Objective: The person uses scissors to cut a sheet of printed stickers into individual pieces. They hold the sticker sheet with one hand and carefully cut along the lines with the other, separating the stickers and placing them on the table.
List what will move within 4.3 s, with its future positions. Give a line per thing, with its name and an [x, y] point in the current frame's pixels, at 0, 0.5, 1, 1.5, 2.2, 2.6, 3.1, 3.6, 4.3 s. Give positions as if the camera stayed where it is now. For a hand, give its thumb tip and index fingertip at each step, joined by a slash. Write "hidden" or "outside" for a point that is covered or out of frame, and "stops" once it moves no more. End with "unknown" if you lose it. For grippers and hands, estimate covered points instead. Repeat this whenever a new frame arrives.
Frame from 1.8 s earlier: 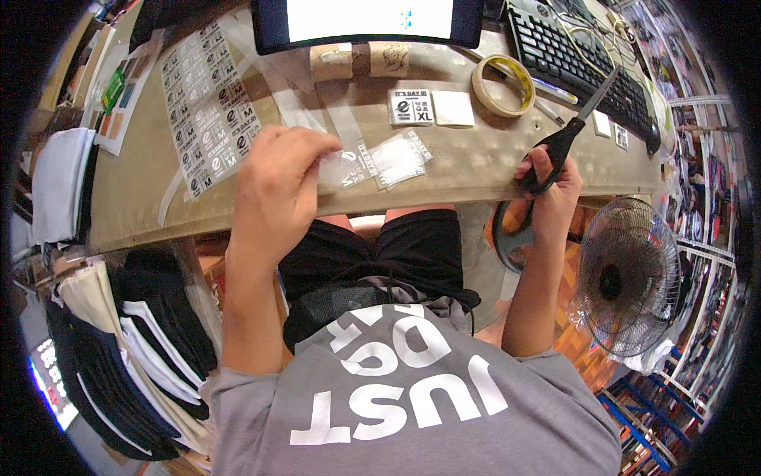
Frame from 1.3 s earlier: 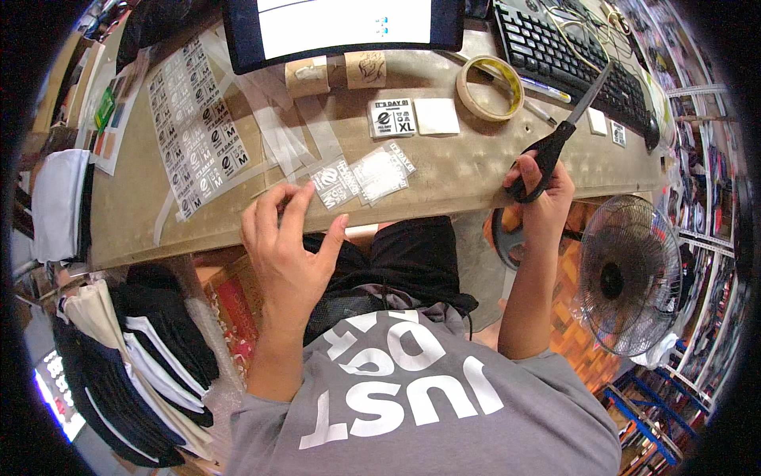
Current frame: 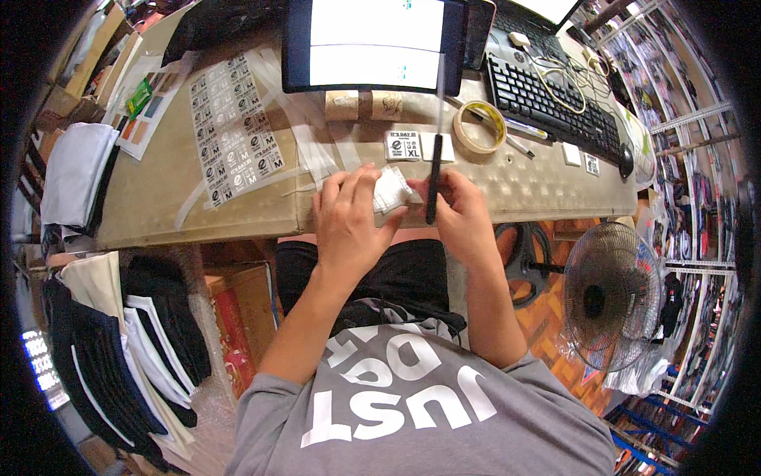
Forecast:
black-handled scissors: [438, 143] [474, 155] [486, 153] [491, 171] [303, 297] [283, 276] [282, 273] [284, 277] [275, 270]
sheet of printed M stickers: [235, 129] [235, 129] [236, 123] [214, 120] [232, 178] [231, 181] stops
left hand: [397, 210]/[377, 175] [272, 175]/[242, 160] [216, 176]/[205, 172] [186, 160]/[181, 163] [229, 238]/[221, 228] [243, 248]/[226, 231] stops
right hand: [427, 188]/[422, 185] [452, 186]/[444, 185] [461, 184]/[459, 191] [463, 207]/[462, 215] [314, 329]/[334, 345] [291, 312]/[312, 325] [289, 310]/[310, 323] [292, 318]/[313, 332] [283, 310]/[305, 328]

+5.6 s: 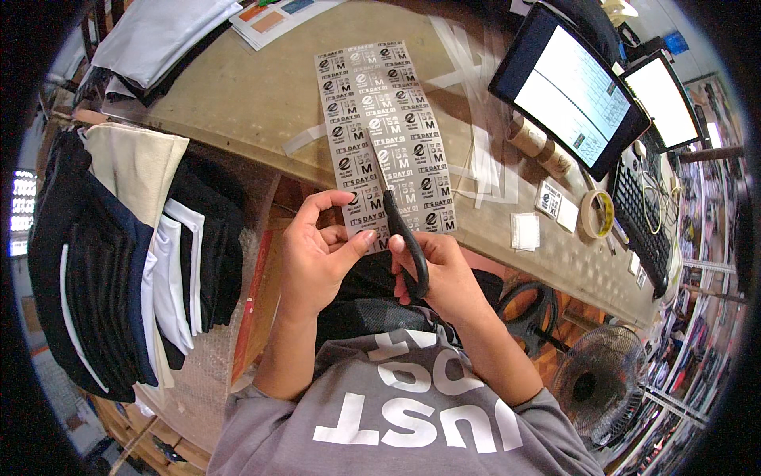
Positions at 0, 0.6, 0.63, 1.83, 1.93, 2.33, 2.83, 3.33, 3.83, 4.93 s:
black-handled scissors: [389, 196] [389, 184] [388, 184] [381, 151] [382, 146] [385, 131] [385, 124] [380, 101] [371, 53] [565, 277]
sheet of printed M stickers: [383, 140] [390, 146] [391, 146] [392, 143] [392, 145] [393, 148] [394, 148] [390, 137] [419, 131] [419, 131]
narrow strip of M stickers: hidden hidden hidden hidden hidden hidden hidden hidden [357, 139] [388, 122]
left hand: [368, 234]/[350, 198] [373, 243]/[355, 203] [373, 244]/[355, 204] [382, 260]/[361, 216] [383, 263]/[362, 219] [390, 269]/[367, 225] [392, 275]/[370, 230] [396, 277]/[373, 230] [383, 226]/[359, 167] [413, 162]/[388, 121]
right hand: [388, 237]/[396, 271] [390, 222]/[386, 260] [390, 220]/[383, 257] [380, 183]/[376, 223] [380, 181]/[376, 222] [381, 160]/[382, 208] [382, 153]/[381, 201] [379, 123]/[381, 173] [362, 69]/[373, 111] [560, 315]/[537, 318]

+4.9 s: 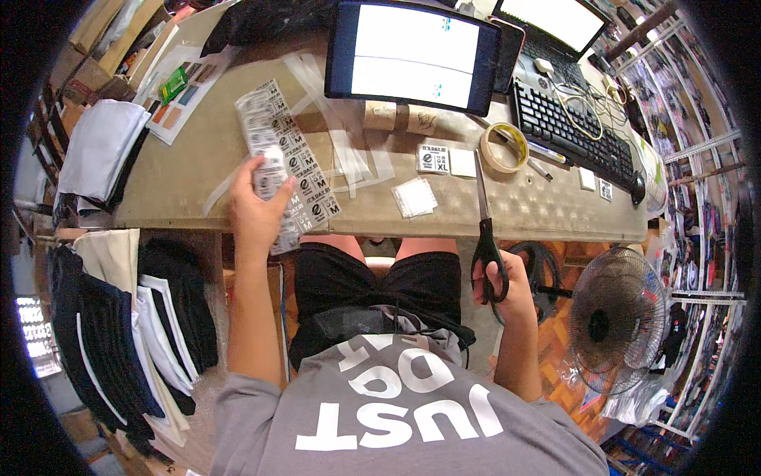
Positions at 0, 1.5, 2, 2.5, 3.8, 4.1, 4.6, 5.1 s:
black-handled scissors: [485, 224] [501, 230] [480, 235] [410, 292] [374, 238] [376, 242] [378, 248] [376, 239]
narrow strip of M stickers: [266, 161] [234, 97] [236, 74] [300, 212] [306, 219] stops
left hand: [296, 182]/[269, 160] [296, 130]/[247, 93] [254, 108]/[239, 76] [260, 247]/[281, 220] [281, 226]/[291, 207] stops
right hand: [490, 264]/[478, 276] [508, 275]/[491, 282] [485, 283]/[476, 288] [417, 329]/[420, 333] [379, 275]/[381, 288] [379, 280]/[386, 293] [379, 285]/[390, 300] [375, 274]/[387, 292]

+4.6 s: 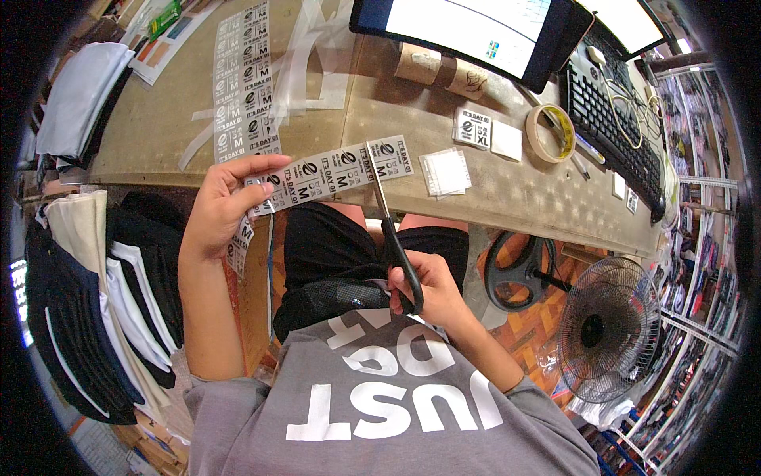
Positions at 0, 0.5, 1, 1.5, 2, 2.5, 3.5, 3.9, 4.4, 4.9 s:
black-handled scissors: [388, 224] [386, 213] [380, 245] [357, 217] [358, 216] [361, 245] [392, 241] [371, 232] [367, 221] [369, 225]
narrow strip of M stickers: [303, 180] [302, 179] [292, 170] [287, 184] [289, 184] [306, 175] [297, 162] [310, 184] stops
left hand: [268, 190]/[285, 165] [271, 185]/[285, 159] [269, 177]/[278, 150] [275, 186]/[287, 158] [278, 188]/[289, 160] [272, 190]/[283, 159] [286, 170]/[287, 147] [322, 176]/[325, 155] [326, 180]/[328, 157] [328, 181]/[329, 158]
right hand: [384, 270]/[395, 287] [382, 257]/[392, 276] [387, 293]/[387, 301] [361, 261]/[370, 277] [362, 263]/[371, 279] [351, 269]/[365, 286] [391, 286]/[396, 298] [372, 275]/[383, 284] [369, 265]/[379, 275] [371, 273]/[379, 281]

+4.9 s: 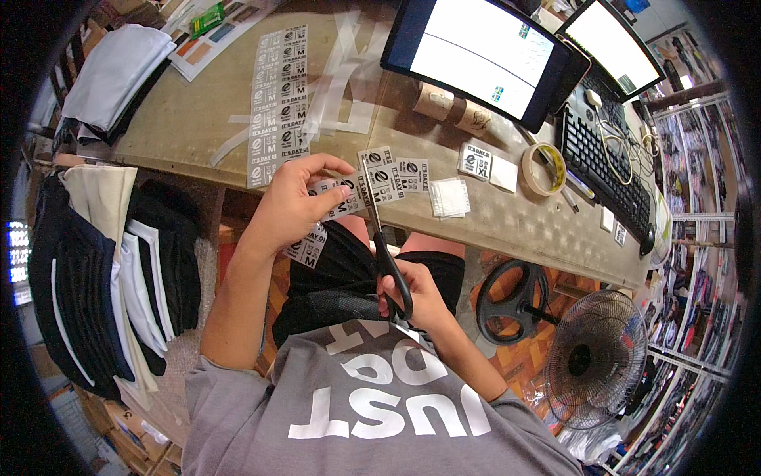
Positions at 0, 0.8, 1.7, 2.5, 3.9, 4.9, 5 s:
left hand: [348, 194]/[351, 175] [308, 206]/[318, 181] [332, 189]/[340, 176] [332, 190]/[340, 177] [330, 188]/[322, 171] [329, 184]/[316, 162] [328, 183]/[321, 156]

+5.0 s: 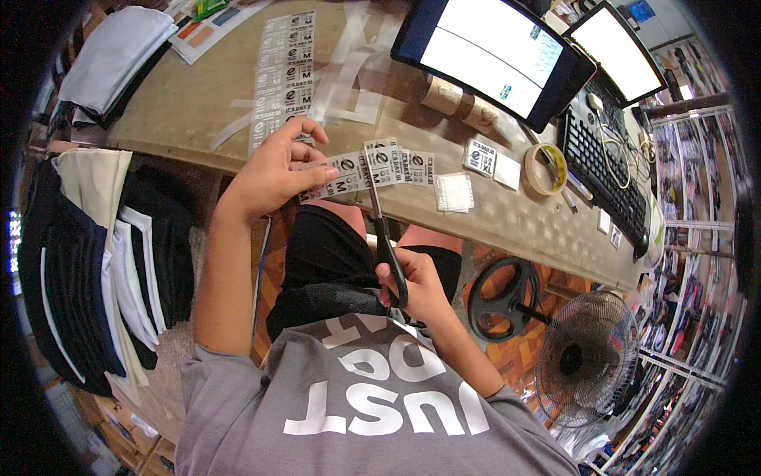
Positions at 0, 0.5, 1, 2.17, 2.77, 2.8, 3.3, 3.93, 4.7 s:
black-handled scissors: [382, 223] [394, 236] [366, 220] [384, 221] [463, 224] [466, 226] [488, 234] [495, 237] [539, 256]
narrow strip of M stickers: [337, 176] [335, 151] [338, 163] [334, 161] hidden hidden hidden hidden hidden
small square M stickers: [405, 165] [405, 165] [405, 165] [405, 165] [425, 166] [426, 166] [422, 166] [407, 164] [391, 158]
left hand: [332, 173]/[325, 145] [325, 154]/[322, 136] [334, 165]/[332, 144] [338, 161]/[335, 143] [413, 187]/[409, 140] [424, 186]/[416, 137] [408, 168]/[401, 129] [394, 165]/[381, 122] [379, 171]/[375, 127]
right hand: [373, 266]/[382, 281] [389, 271]/[391, 285] [364, 257]/[376, 275] [375, 262]/[384, 275] [442, 265]/[441, 272] [444, 266]/[443, 272] [468, 270]/[462, 280] [475, 274]/[479, 280] [533, 284]/[537, 280]

